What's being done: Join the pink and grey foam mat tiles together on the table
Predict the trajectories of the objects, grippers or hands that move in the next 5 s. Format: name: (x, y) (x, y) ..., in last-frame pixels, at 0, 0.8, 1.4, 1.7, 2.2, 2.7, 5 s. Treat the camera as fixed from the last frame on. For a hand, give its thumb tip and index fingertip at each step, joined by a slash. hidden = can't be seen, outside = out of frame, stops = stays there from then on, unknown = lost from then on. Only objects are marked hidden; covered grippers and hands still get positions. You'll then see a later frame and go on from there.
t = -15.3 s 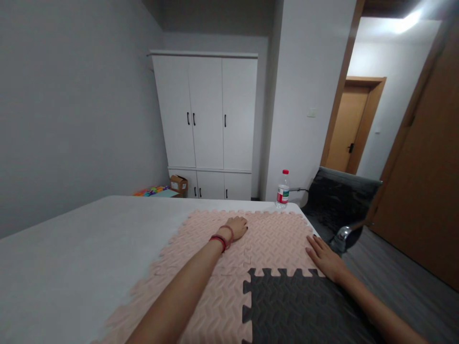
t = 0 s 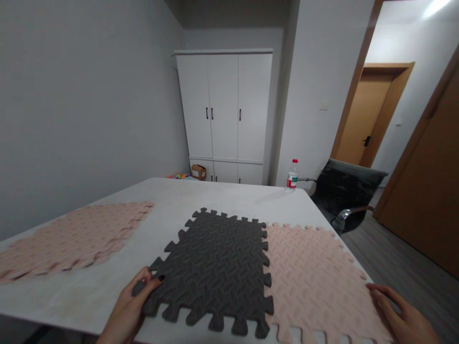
grey foam mat tile: (215, 268) (217, 265) (220, 269) (214, 267) (213, 267) (210, 272) (219, 258)
pink foam mat tile: (75, 234) (75, 234) (75, 234) (75, 234) (75, 234) (75, 234) (294, 205)
left hand: (164, 274)/(150, 285) (164, 272)/(150, 284) (176, 288)/(169, 278) (251, 311)/(257, 278) (259, 321)/(268, 290) (264, 318)/(270, 283) (269, 215)/(267, 213)
right hand: (374, 294)/(370, 291) (371, 294)/(370, 290) (361, 277)/(360, 276) (277, 227)/(274, 219) (262, 235)/(266, 223) (260, 235)/(260, 225) (331, 206)/(328, 210)

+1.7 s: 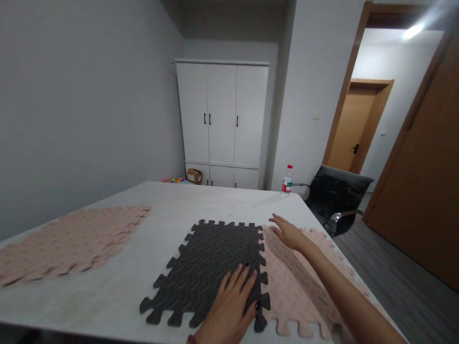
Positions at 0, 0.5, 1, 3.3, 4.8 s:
grey foam mat tile: (215, 268) (213, 269) (211, 274) (221, 258) (221, 258)
pink foam mat tile: (312, 275) (314, 273) (316, 273) (303, 270) (303, 270)
pink foam mat tile: (75, 238) (75, 238) (75, 238) (290, 208) (284, 210)
left hand: (252, 305)/(257, 275) (259, 316)/(267, 287) (263, 314)/(268, 281) (267, 218)/(264, 216) (269, 227)/(279, 223)
right hand: (275, 228)/(272, 221) (260, 237)/(263, 226) (258, 237)/(258, 227) (323, 209)/(321, 213) (306, 222)/(308, 215)

